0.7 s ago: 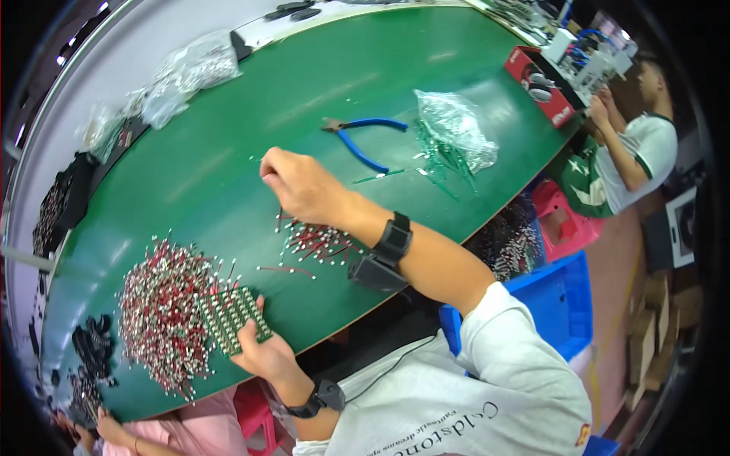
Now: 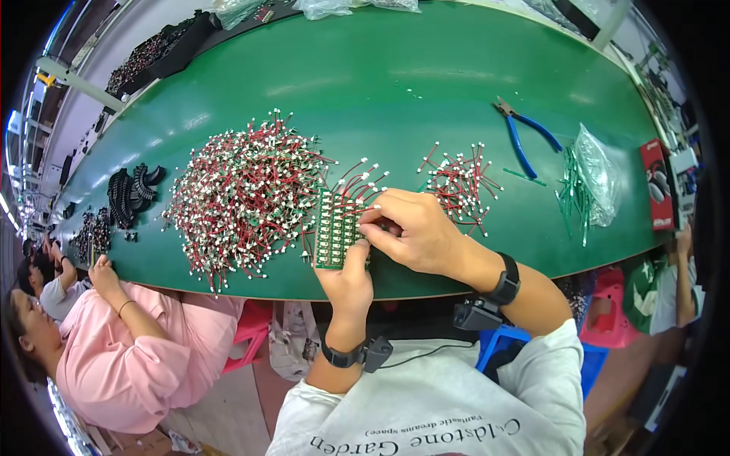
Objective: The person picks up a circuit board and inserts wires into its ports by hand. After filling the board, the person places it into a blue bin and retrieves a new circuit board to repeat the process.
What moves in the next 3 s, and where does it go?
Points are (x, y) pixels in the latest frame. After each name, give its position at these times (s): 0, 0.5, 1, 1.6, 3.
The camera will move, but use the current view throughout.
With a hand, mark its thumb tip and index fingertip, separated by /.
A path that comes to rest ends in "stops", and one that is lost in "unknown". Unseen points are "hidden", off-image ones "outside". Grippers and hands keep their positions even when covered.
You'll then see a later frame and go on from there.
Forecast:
green circuit board with white ports: (339, 230) (346, 228) (349, 228) (355, 227) (342, 227)
red wire with white connectors: (367, 209) (377, 210) (377, 216) (381, 226) (399, 156)
left hand: (363, 239)/(345, 209) (369, 237)/(344, 204) (368, 239)/(343, 201) (366, 243)/(345, 199) (362, 234)/(325, 201)
right hand: (368, 229)/(369, 222) (370, 220)/(371, 210) (372, 226)/(371, 217) (384, 221)/(383, 213) (369, 241)/(364, 231)

